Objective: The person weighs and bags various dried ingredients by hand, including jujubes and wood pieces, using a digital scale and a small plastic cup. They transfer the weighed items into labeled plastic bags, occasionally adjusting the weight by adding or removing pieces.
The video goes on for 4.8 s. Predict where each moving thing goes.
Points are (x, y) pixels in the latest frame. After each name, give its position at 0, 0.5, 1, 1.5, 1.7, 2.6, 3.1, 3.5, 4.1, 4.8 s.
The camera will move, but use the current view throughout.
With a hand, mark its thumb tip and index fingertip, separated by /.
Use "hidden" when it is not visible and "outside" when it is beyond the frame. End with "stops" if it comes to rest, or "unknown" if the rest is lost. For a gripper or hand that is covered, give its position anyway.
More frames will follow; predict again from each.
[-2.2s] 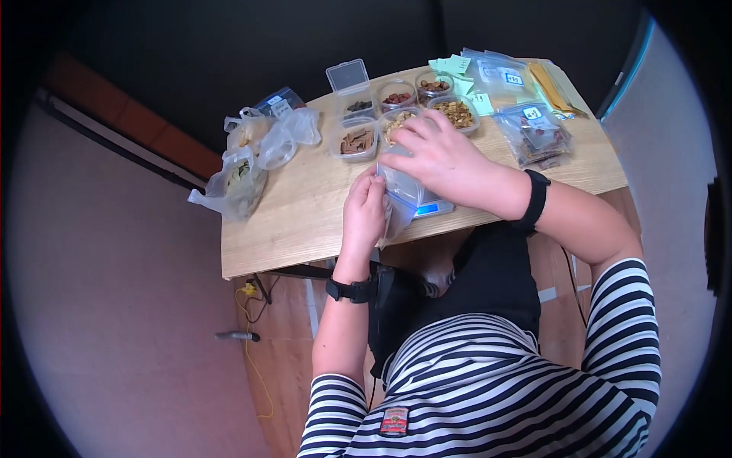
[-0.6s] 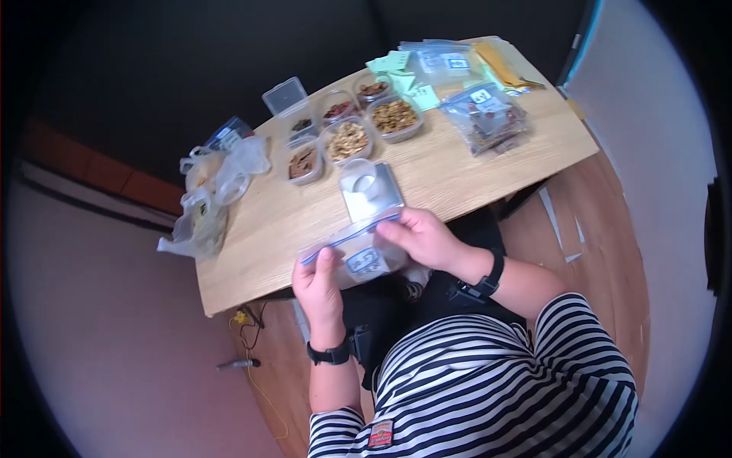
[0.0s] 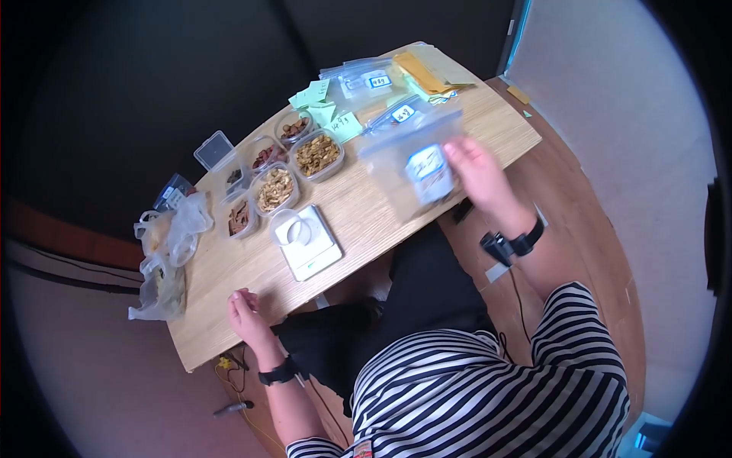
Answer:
labeled zip bag with wood pieces: (416, 167) (478, 118) (465, 121) (471, 121) stops
zip bag labeled 26.4g: (403, 118) (403, 118) (403, 118) (403, 118) (403, 118) (403, 118) (403, 118) (403, 118) (412, 134) (408, 126)
left hand: (232, 292)/(245, 290) (241, 278)/(252, 281) (246, 276)/(256, 281) (253, 275)/(258, 283) stops
right hand: (446, 146)/(434, 148) (490, 98)/(486, 105) (471, 100)/(475, 92) (359, 215)/(375, 218) (361, 213)/(375, 217) (361, 213)/(375, 217) (361, 214)/(375, 218) (376, 158)/(383, 162) (422, 118)/(438, 124) (425, 102)/(428, 104)

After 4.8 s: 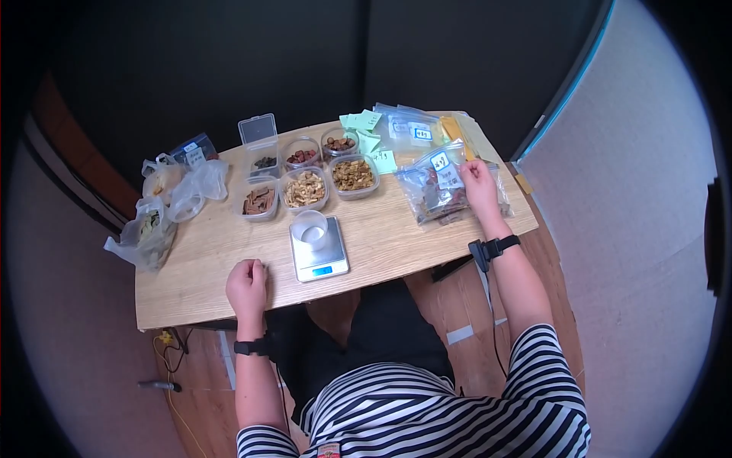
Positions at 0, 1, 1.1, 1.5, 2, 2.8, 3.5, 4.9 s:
zip bag labeled 26.4g: (439, 181) (399, 208) (387, 222) (351, 239) (341, 242) (345, 261) (348, 260) (338, 267)
left hand: (257, 261)/(257, 266) (356, 245)/(350, 226) (351, 241)/(351, 226) (323, 241)/(333, 226) (310, 244)/(322, 231) (326, 254)/(337, 235) (283, 275)/(326, 246) (300, 266)/(323, 251)
right hand: (460, 167)/(461, 169) (434, 202)/(434, 196) (424, 213)/(425, 208) (393, 233)/(394, 227) (379, 224)/(390, 187) (328, 251)/(332, 249) (343, 229)/(341, 233) (344, 237)/(339, 246)

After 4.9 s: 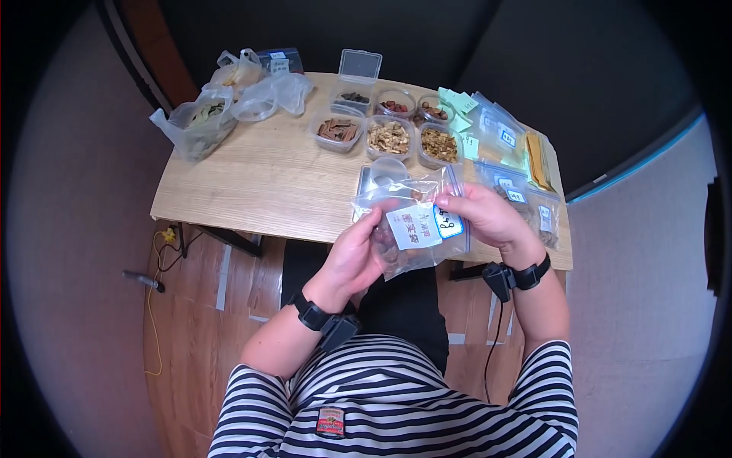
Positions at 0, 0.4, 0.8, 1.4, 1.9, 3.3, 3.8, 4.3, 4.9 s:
zip bag labeled 26.4g: (416, 223) (413, 225) (416, 225) (419, 237) (413, 240) (412, 252) (413, 254) (414, 253) (407, 260)
left hand: (374, 207)/(401, 203) (372, 209)/(402, 203) (370, 204)/(398, 194) (370, 202)/(402, 195) (372, 203)/(401, 190) (370, 209)/(410, 208) (386, 221)/(408, 208) (383, 217)/(410, 208) (373, 204)/(413, 213)
right hand: (438, 197)/(425, 204) (431, 203)/(419, 208) (438, 200)/(419, 198) (428, 227)/(410, 229) (415, 245)/(399, 228) (417, 268)/(401, 248) (415, 259)/(410, 250) (415, 261)/(412, 247) (409, 271)/(397, 260)

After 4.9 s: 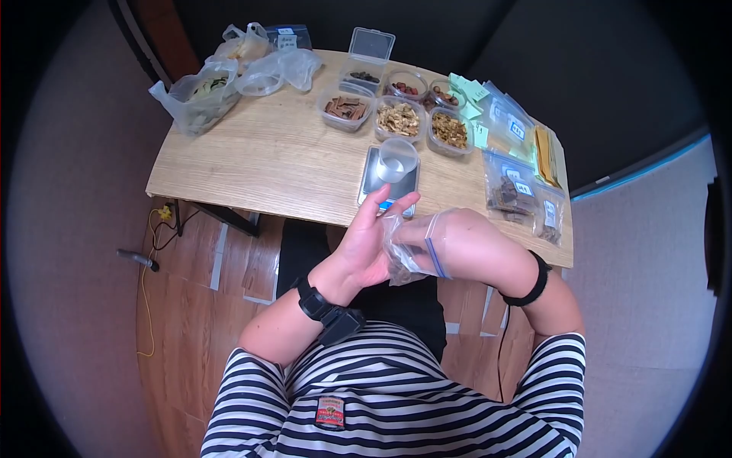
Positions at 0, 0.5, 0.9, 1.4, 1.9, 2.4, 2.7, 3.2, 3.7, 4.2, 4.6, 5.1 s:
zip bag labeled 26.4g: (415, 246) (410, 248) (414, 246) (418, 237) (398, 220) (336, 188) (308, 170) (312, 183) (310, 182) (297, 205) (336, 202) (323, 196)
small bunch of red jujubes: hidden hidden hidden hidden (423, 207) (449, 152) (425, 94) (407, 86) hidden hidden hidden hidden
bunch of brown dried pieces: hidden hidden hidden hidden hidden (316, 212) (294, 197) (300, 191) (297, 192) (314, 209) (331, 227) (321, 224)
left hand: (383, 186)/(423, 198) (389, 188)/(425, 202) (396, 195)/(423, 201) (396, 208)/(419, 201) (367, 201)/(395, 188) (297, 172)/(323, 152) (273, 162)/(291, 144) (275, 171)/(297, 154) (270, 171)/(290, 156) (259, 183)/(280, 160) (310, 176)/(339, 151) (297, 174)/(322, 146)
right hand: (417, 258)/(405, 245) (406, 259)/(406, 244) (403, 257)/(407, 236) (405, 240)/(397, 223) (427, 222)/(422, 213) (461, 141)/(441, 150) (423, 85)/(420, 95) (402, 73)/(412, 83) (393, 79)/(397, 83) (343, 239)/(336, 219) (364, 209)/(355, 195) (352, 202)/(352, 187)

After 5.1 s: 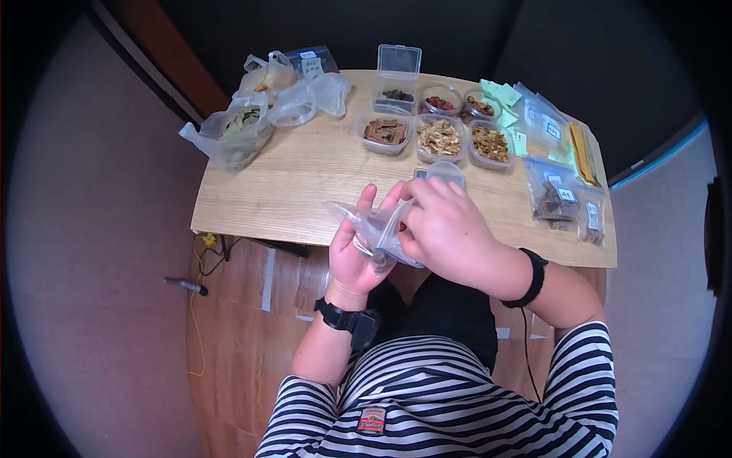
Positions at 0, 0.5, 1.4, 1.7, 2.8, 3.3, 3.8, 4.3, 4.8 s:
zip bag labeled 26.4g: (377, 232) (358, 206) (373, 205) (415, 198) (329, 126) (384, 94) (437, 90) (463, 99) (479, 129)
bunch of brown dried pieces: (377, 259) (352, 218) (365, 245) (395, 249) (324, 169) (369, 131) (415, 124) (441, 136) (458, 180)
left hand: (348, 210)/(370, 182) (317, 195)/(335, 174) (328, 204)/(359, 181) (365, 216)/(401, 197) (293, 149)/(326, 139) (348, 104)/(368, 102) (396, 98)/(420, 99) (416, 108)/(441, 104) (437, 161)/(452, 138)
right hand: (406, 237)/(406, 222) (447, 111)/(453, 109) (414, 233)/(411, 218) (455, 197)/(451, 202) (490, 211)/(489, 213) stops

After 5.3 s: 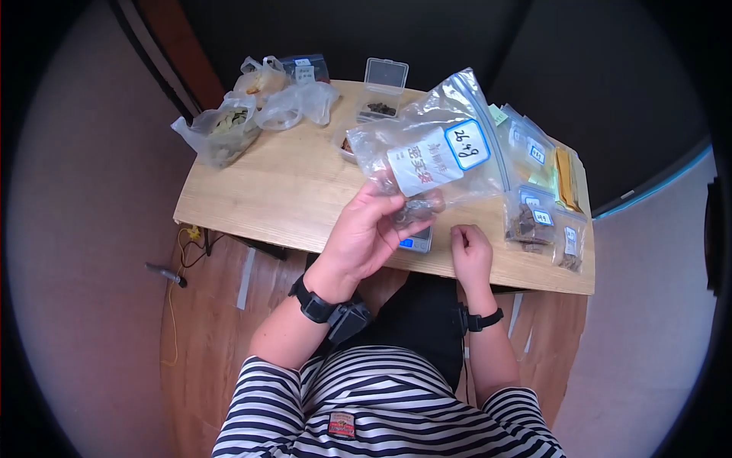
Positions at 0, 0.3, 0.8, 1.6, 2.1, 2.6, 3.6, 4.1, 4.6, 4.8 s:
zip bag labeled 26.4g: (435, 155) (427, 113) (444, 86) (467, 99) (474, 95) (485, 91) (297, 166) (339, 235) (344, 266) (346, 279)
bunch of brown dried pieces: (412, 206) (399, 159) (406, 107) (437, 108) (460, 123) stops
left hand: (402, 196)/(409, 159) (379, 123)/(402, 122) (417, 78)/(425, 83) (456, 81)/(451, 86) (467, 77)/(458, 83) (476, 70)/(464, 73) (264, 186)/(276, 175) (292, 245)/(317, 223) (298, 273)/(311, 251) (299, 263)/(293, 224)
right hand: (455, 229)/(455, 233) (454, 231)/(454, 235) (458, 232)/(457, 236) (461, 233)/(461, 236) (460, 234)/(460, 236) (460, 234)/(460, 236) (455, 233)/(455, 236) (415, 259)/(413, 247) (389, 263)/(388, 255) (379, 277)/(379, 257)

